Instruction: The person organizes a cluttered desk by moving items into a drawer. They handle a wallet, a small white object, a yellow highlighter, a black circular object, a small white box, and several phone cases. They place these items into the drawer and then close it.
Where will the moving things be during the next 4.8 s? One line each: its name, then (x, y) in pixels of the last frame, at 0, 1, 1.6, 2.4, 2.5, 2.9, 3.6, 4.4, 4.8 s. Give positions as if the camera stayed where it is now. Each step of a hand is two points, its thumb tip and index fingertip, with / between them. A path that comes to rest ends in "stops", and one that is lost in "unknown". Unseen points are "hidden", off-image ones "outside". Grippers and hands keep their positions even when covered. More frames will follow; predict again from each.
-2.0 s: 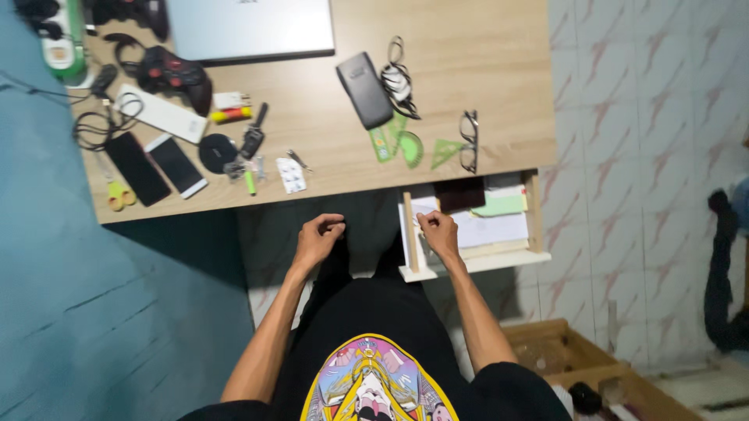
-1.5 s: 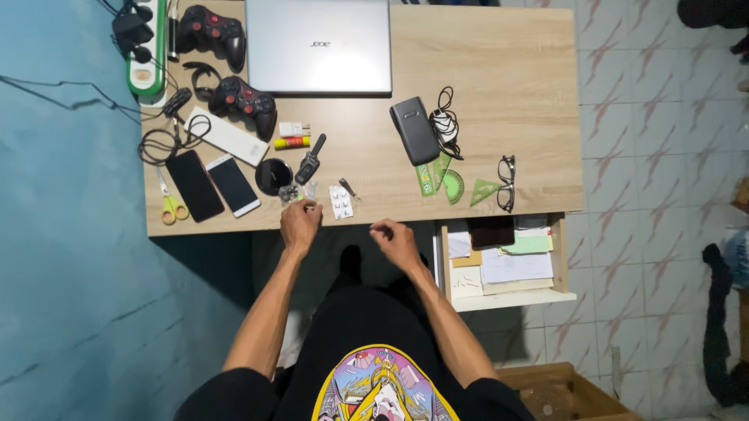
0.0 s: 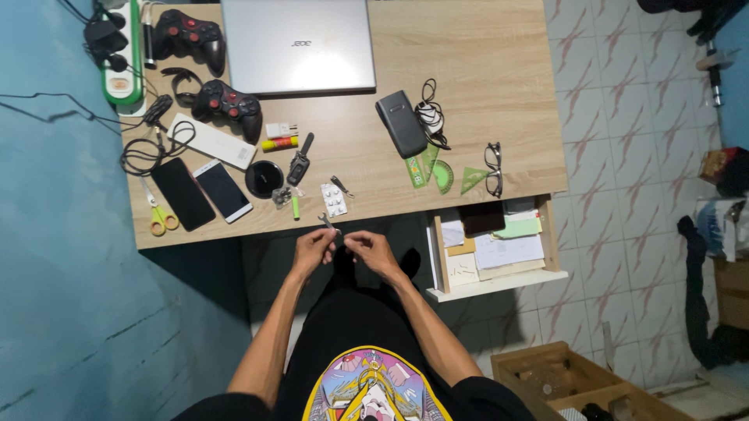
small metal keys: (329, 226) (467, 279) (455, 285) stops
small green highlighter: (296, 207) (296, 207) (296, 207) (296, 207) (296, 207) (299, 211) (377, 237) (469, 286) (465, 280)
left hand: (333, 232)/(338, 233) (410, 267)/(407, 260) (408, 267)/(406, 260) (397, 264)/(393, 256) (391, 263)/(387, 256) (316, 223)/(306, 222) (374, 244)/(381, 244) (414, 269)/(411, 261) (414, 270)/(410, 262)
right hand: (348, 241)/(347, 241) (478, 285)/(479, 286) (474, 288)/(474, 285) (471, 291)/(473, 289) (472, 288)/(475, 285) (451, 260)/(456, 263) (386, 242)/(383, 233) (471, 284)/(474, 283) (468, 276)/(471, 276)

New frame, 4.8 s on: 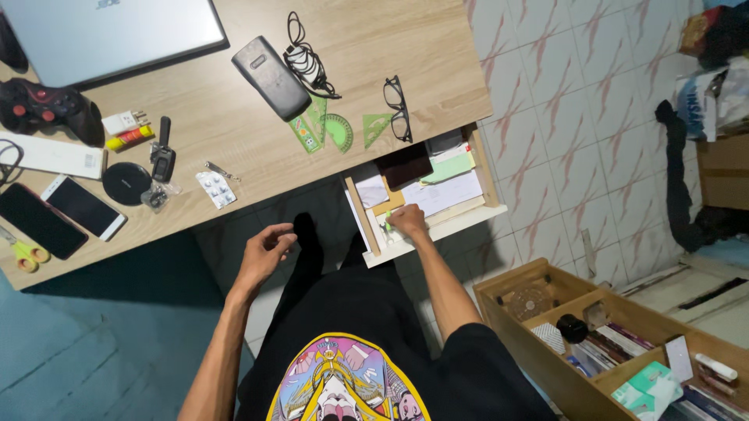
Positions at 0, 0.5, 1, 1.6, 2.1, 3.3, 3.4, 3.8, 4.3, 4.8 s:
yellow and red glue stick: (129, 138) (129, 138) (129, 138) (129, 138) (115, 121) (255, 199) (279, 208) (387, 214) (402, 228) (397, 229)
left hand: (292, 237)/(292, 227) (288, 238)/(287, 228) (285, 241)/(284, 231) (183, 209)/(179, 206) (105, 136)/(88, 120) (237, 199)/(240, 183) (264, 207)/(271, 194) (340, 223)/(351, 204) (327, 228)/(328, 214) (328, 230)/(328, 216)
right hand: (387, 219)/(392, 218) (386, 213)/(386, 217) (386, 207)/(389, 215) (348, 185)/(355, 193) (296, 194)/(299, 194) (268, 216)/(270, 200) (287, 224)/(289, 207) (393, 225)/(398, 213) (411, 234)/(415, 233) (402, 237)/(407, 230)

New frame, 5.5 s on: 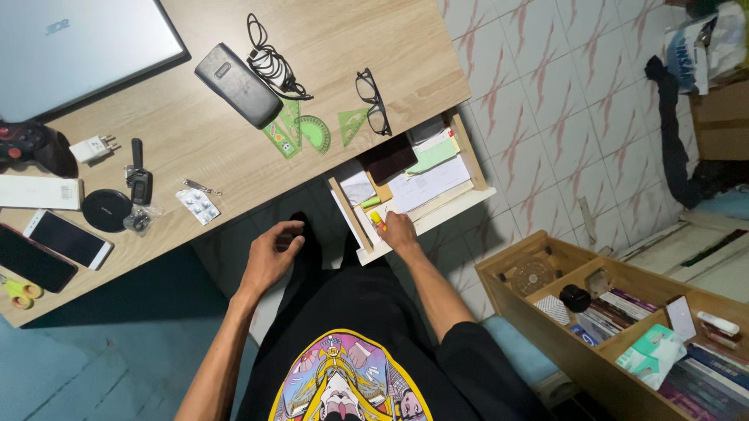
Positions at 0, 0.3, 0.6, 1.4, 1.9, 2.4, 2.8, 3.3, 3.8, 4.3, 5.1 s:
black wristwatch: (140, 184) (140, 184) (140, 184) (140, 184) (140, 184) (140, 184) (140, 184) (140, 184) (140, 184) (129, 163) (361, 185)
right hand: (378, 228)/(389, 225) (380, 227)/(390, 222) (379, 230)/(389, 224) (378, 219)/(385, 213) (382, 209)/(374, 202) (376, 229)/(382, 223) (378, 223)/(384, 220) (342, 208)/(344, 205) (242, 196)/(245, 189) (192, 187)/(177, 163) (362, 194)/(363, 188)

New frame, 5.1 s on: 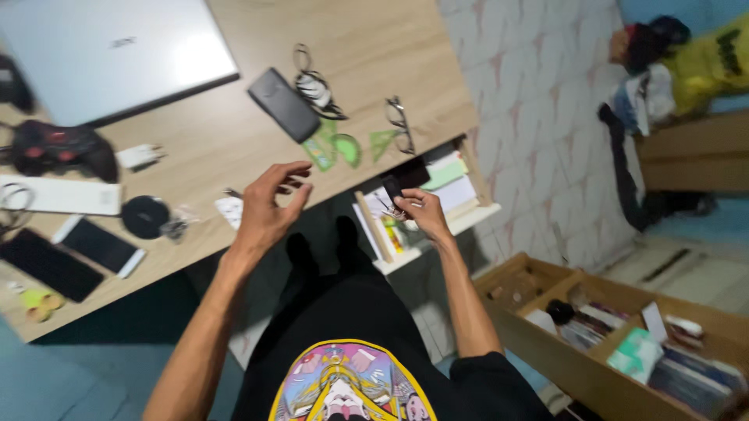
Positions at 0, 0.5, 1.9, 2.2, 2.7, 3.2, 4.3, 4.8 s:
black wristwatch: (394, 194) (412, 226) (412, 221) stops
small clear bag of dark parts: (176, 227) (176, 227) (176, 227) (176, 227) (169, 216) (187, 208) (408, 222) (394, 231)
pill blister pack: (231, 210) (231, 210) (231, 210) (231, 210) (227, 201) (242, 209) (469, 234) (472, 234)
left hand: (310, 188)/(309, 164) (377, 228)/(375, 211) (341, 227)/(334, 214) (261, 226)/(254, 221) (169, 222)/(145, 204) (178, 217)/(166, 191) (424, 222)/(417, 213) (405, 221)/(403, 217)
right hand: (398, 201)/(397, 196) (417, 231)/(419, 230) (419, 215)/(425, 218) (362, 201)/(363, 200) (225, 211)/(240, 192) (247, 218)/(253, 211) (470, 240)/(464, 240) (478, 241)/(471, 242)

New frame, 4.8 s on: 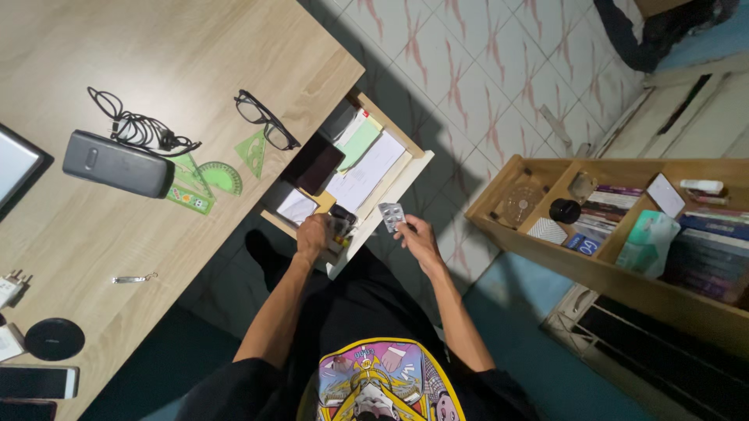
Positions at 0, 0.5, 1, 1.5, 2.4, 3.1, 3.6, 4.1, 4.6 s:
pill blister pack: (392, 216) (355, 209) (355, 187) (354, 203) (342, 200) stops
metal nail clipper: (130, 278) (130, 278) (130, 278) (130, 278) (130, 278) (157, 269) (231, 263) (333, 203) (319, 200)
left hand: (329, 222)/(327, 217) (324, 230)/(314, 215) (270, 264)/(266, 257) (278, 267)/(275, 259) (131, 312)/(123, 307) (116, 299)/(108, 291) (192, 296)/(191, 283) (227, 286)/(224, 270) (211, 298)/(209, 287)
right hand: (397, 224)/(393, 226) (368, 210)/(366, 209) (369, 188)/(369, 187) (368, 197)/(367, 197) (215, 241)/(216, 236) (180, 278)/(178, 267) (222, 272)/(227, 269) (330, 202)/(329, 202) (312, 202)/(312, 200)

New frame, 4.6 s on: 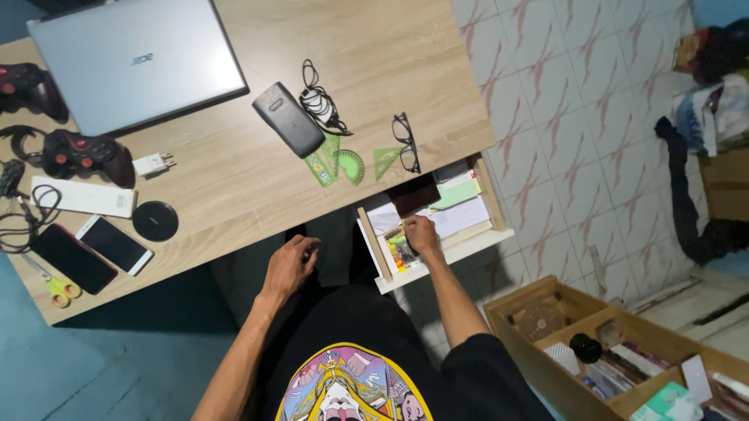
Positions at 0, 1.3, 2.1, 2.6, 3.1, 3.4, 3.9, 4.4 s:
wooden drawer with white front: (432, 222) (432, 222) (432, 222) (440, 229) (437, 212) (426, 189) hidden hidden
left hand: (316, 252)/(318, 242) (178, 245)/(149, 220) (200, 229)/(195, 210) (291, 226)/(294, 205) (311, 236)/(311, 218) (307, 238)/(304, 221) (280, 259)/(270, 244) (279, 279)/(265, 265)
right hand: (405, 223)/(404, 221) (256, 204)/(247, 184) (343, 220)/(364, 210) (442, 257)/(439, 258) (456, 240)/(439, 237) (440, 200)/(425, 199) (418, 170)/(405, 175) (320, 218)/(312, 220)

